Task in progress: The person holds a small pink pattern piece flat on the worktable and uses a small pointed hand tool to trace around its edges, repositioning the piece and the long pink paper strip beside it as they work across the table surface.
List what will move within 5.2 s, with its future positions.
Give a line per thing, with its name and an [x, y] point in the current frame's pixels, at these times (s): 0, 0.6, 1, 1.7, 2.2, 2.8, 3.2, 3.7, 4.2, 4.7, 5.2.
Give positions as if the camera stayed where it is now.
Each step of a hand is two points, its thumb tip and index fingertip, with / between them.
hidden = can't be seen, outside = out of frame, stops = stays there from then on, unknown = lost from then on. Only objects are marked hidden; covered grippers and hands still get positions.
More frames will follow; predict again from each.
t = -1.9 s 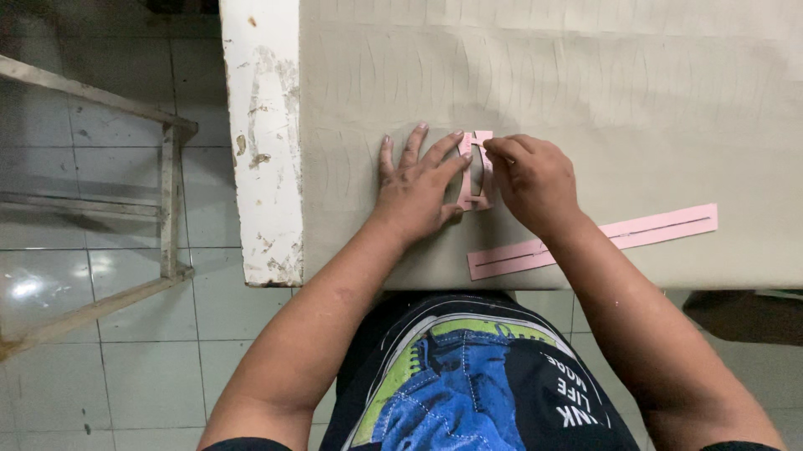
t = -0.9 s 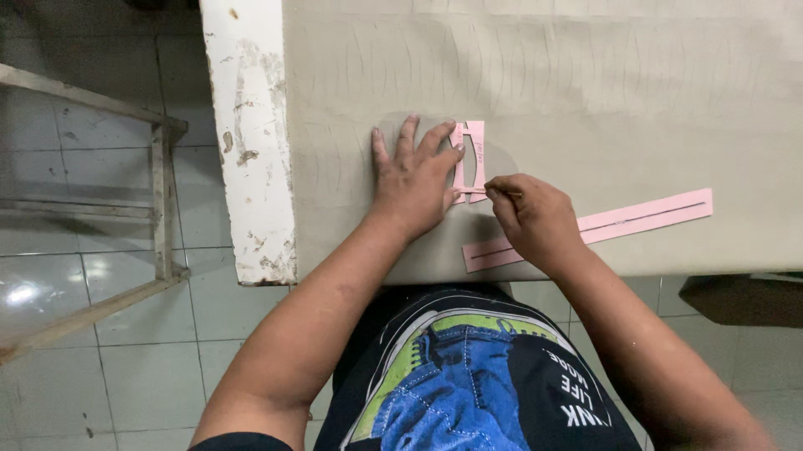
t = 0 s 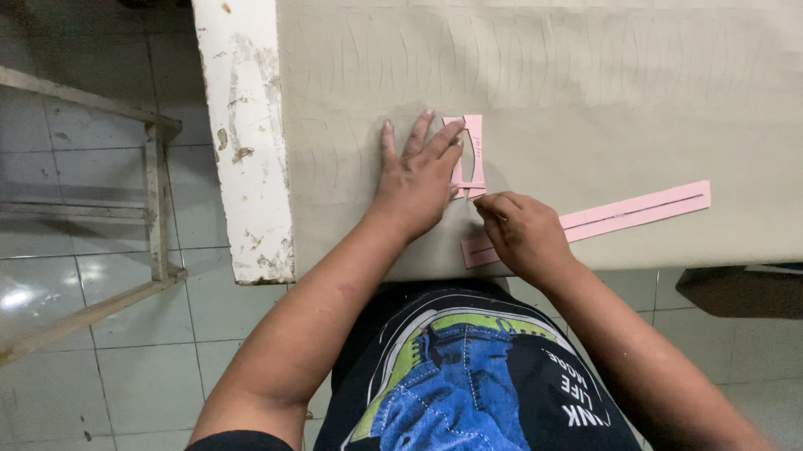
small pink pattern piece with cutout: [465, 157] [465, 157] [465, 157] [465, 157] [465, 157] [465, 157] [465, 157] [465, 157] [454, 152] [453, 178] [505, 166]
long pink paper strip: [587, 223] [587, 223] [587, 223] [587, 223] [587, 223] [587, 223] [587, 223] [587, 223] [583, 229] [689, 134] [724, 130]
small thin pointed tracing tool: [479, 202] [498, 196] [490, 166] [491, 130] [512, 122] [501, 120] [485, 136] [511, 130] [522, 145] [533, 159] [543, 171]
left hand: [453, 192]/[457, 148] [452, 188]/[473, 167] [456, 186]/[473, 165] [464, 186]/[473, 170] [459, 189]/[473, 171] [462, 189]/[471, 175] [462, 188]/[476, 168] [456, 189]/[473, 144] [436, 180]/[445, 109] [420, 171]/[405, 144] [506, 221]/[519, 206]
right hand: [484, 215]/[479, 205] [502, 202]/[502, 196] [494, 173]/[491, 166] [493, 136]/[491, 131] [500, 120]/[499, 116] [485, 119]/[485, 115] [476, 134]/[475, 128] [513, 133]/[505, 126] [560, 244]/[568, 209] [678, 148]/[699, 122] [521, 182]/[515, 185]

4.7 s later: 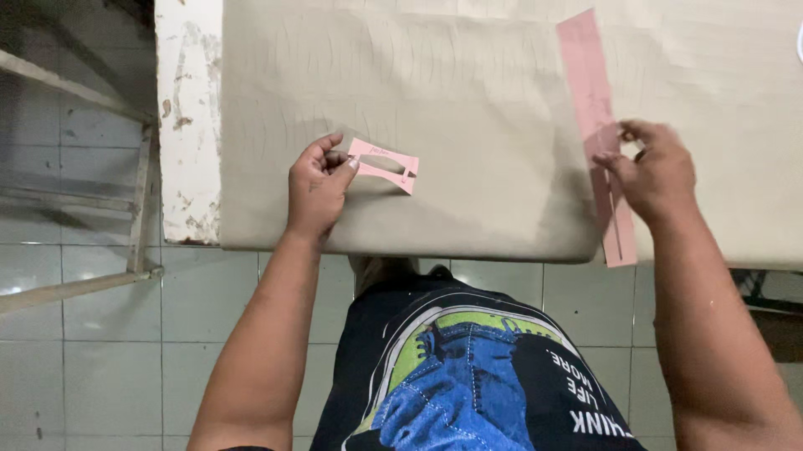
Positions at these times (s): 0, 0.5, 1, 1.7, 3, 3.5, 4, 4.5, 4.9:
small pink pattern piece with cutout: [383, 165] [428, 157] [428, 154] stops
long pink paper strip: [598, 138] [619, 130] stops
small thin pointed tracing tool: [461, 156] [473, 170] [463, 167] [458, 171] [443, 135] [443, 128] [443, 121] [444, 114] [450, 123]
left hand: [355, 160]/[345, 135] [430, 208]/[440, 194] [410, 180]/[416, 147] [394, 172]/[416, 146] [441, 191]/[430, 155] [439, 190]/[430, 156] [423, 186]/[429, 177] [423, 183]/[427, 174] [420, 181]/[422, 177]
right hand: [600, 157]/[619, 134] [452, 178]/[449, 182] [445, 170]/[449, 171] [441, 169]/[451, 166] [433, 138]/[434, 135] [421, 126]/[420, 124] [421, 113]/[419, 114] [438, 114]/[435, 113] [440, 123]/[440, 118]

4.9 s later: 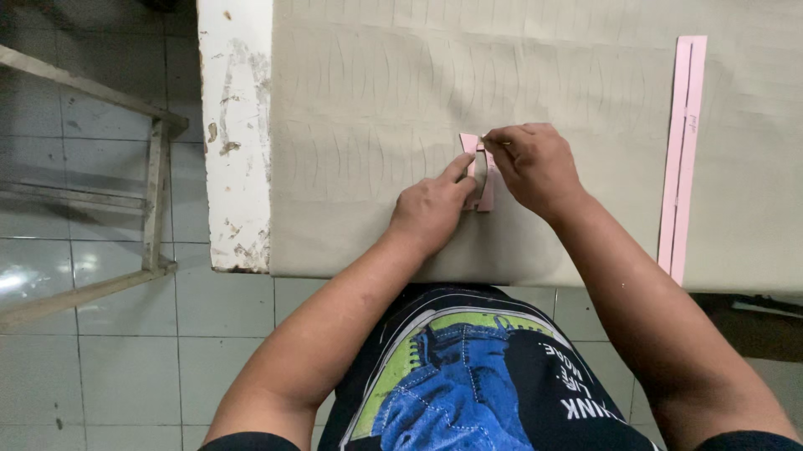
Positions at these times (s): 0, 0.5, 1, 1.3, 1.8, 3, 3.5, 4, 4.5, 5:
small thin pointed tracing tool: [499, 143] [506, 148] [488, 169] [490, 204] hidden hidden hidden [486, 194] [501, 176] [517, 158]
left hand: [463, 199]/[463, 194] [461, 198]/[462, 190] [460, 203]/[468, 171] [462, 203]/[468, 171] [462, 197]/[466, 176] [465, 186]/[468, 178] [465, 183]/[465, 180] [462, 212]/[467, 160] [468, 209]/[464, 126] [464, 212]/[473, 158]
right hand: [490, 143]/[489, 137] [497, 149]/[496, 142] [491, 176]/[488, 169] [489, 207]/[486, 200] [490, 217]/[484, 205] [481, 221]/[471, 210] [474, 207]/[469, 196] [481, 198]/[478, 191] [471, 171]/[470, 161] [500, 155]/[500, 148]

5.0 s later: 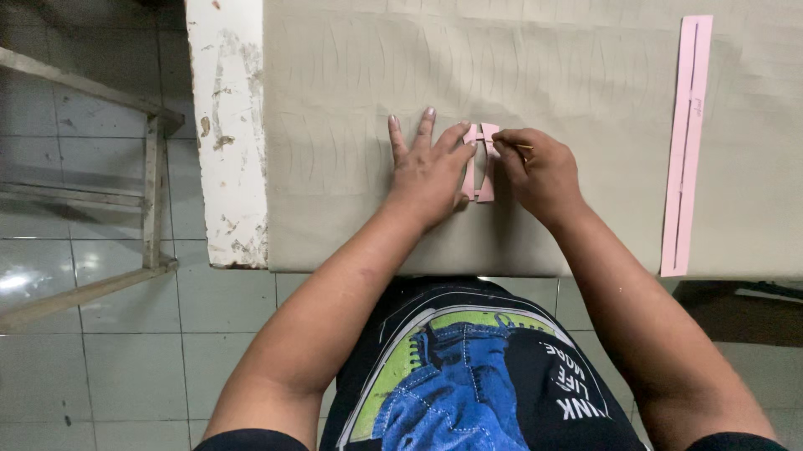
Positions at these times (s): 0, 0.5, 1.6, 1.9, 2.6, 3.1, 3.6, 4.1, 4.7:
small thin pointed tracing tool: [517, 147] hidden hidden hidden [497, 205] [506, 182] [514, 158] [523, 134] [524, 131]
left hand: [464, 203]/[472, 148] [464, 203]/[473, 147] [465, 196]/[473, 148] [464, 197]/[471, 148] [470, 180]/[486, 168] [473, 188]/[483, 173] [470, 190]/[481, 176] stops
right hand: [500, 144]/[500, 137] [493, 171]/[491, 168] [488, 205]/[488, 195] [490, 209]/[487, 201] [498, 210]/[497, 201] [499, 177]/[498, 166] [500, 162]/[499, 152] [513, 132]/[510, 124] [511, 128]/[506, 123]

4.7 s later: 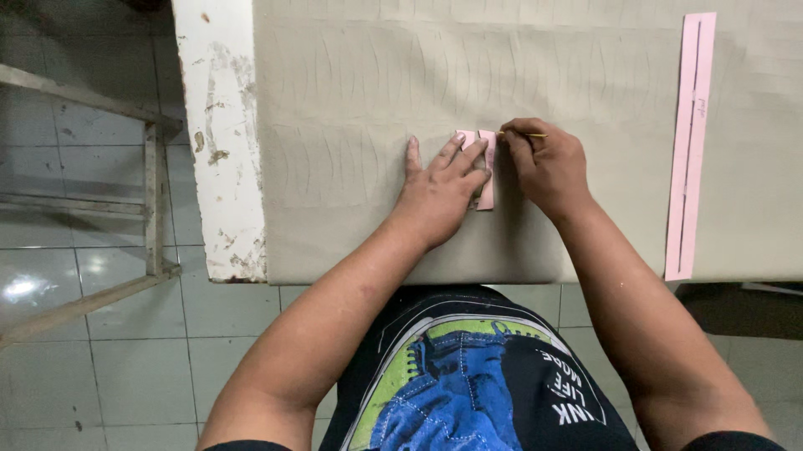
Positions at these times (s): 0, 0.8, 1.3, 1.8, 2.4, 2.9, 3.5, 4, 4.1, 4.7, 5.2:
small pink pattern piece with cutout: [479, 169] [479, 169] [479, 169] [479, 169] [479, 169] [497, 190] [548, 199] [543, 201] [535, 190] [508, 172] [509, 172]
small thin pointed tracing tool: [523, 134] [502, 144] [501, 143] [502, 142] [514, 141] [510, 153] [566, 173] [570, 171] [566, 163] [535, 144] [533, 162]
left hand: [464, 192]/[484, 177] [471, 195]/[481, 181] [469, 195]/[479, 186] [468, 196]/[478, 184] [466, 194]/[482, 161] [453, 225]/[449, 179] [420, 219]/[412, 187] [430, 220]/[423, 192] [445, 212]/[440, 186] [487, 200]/[493, 151] [487, 202]/[492, 152]
right hand: [509, 131]/[504, 127] [490, 142]/[491, 136] [490, 139]/[489, 133] [490, 141]/[489, 133] [511, 134]/[504, 131] [502, 175]/[523, 148] [551, 184]/[567, 154] [556, 181]/[566, 162] [555, 170]/[559, 153] [519, 158]/[531, 131] [522, 222]/[532, 141]

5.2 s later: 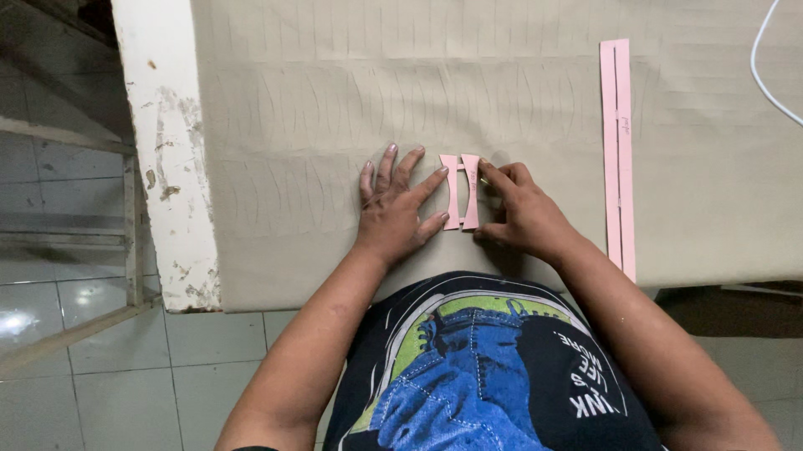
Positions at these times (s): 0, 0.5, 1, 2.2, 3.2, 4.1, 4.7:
small thin pointed tracing tool: [484, 180] [484, 181] [483, 184] [468, 173] hidden [482, 164] hidden
left hand: [445, 220]/[445, 173] [439, 213]/[445, 175] [442, 223]/[442, 177] [438, 223]/[452, 191] stops
right hand: [478, 238]/[482, 161] [478, 229]/[481, 161] [474, 232]/[479, 163] [460, 177]/[460, 172] [456, 157]/[457, 152] [474, 167]/[472, 159] [471, 199]/[466, 187]

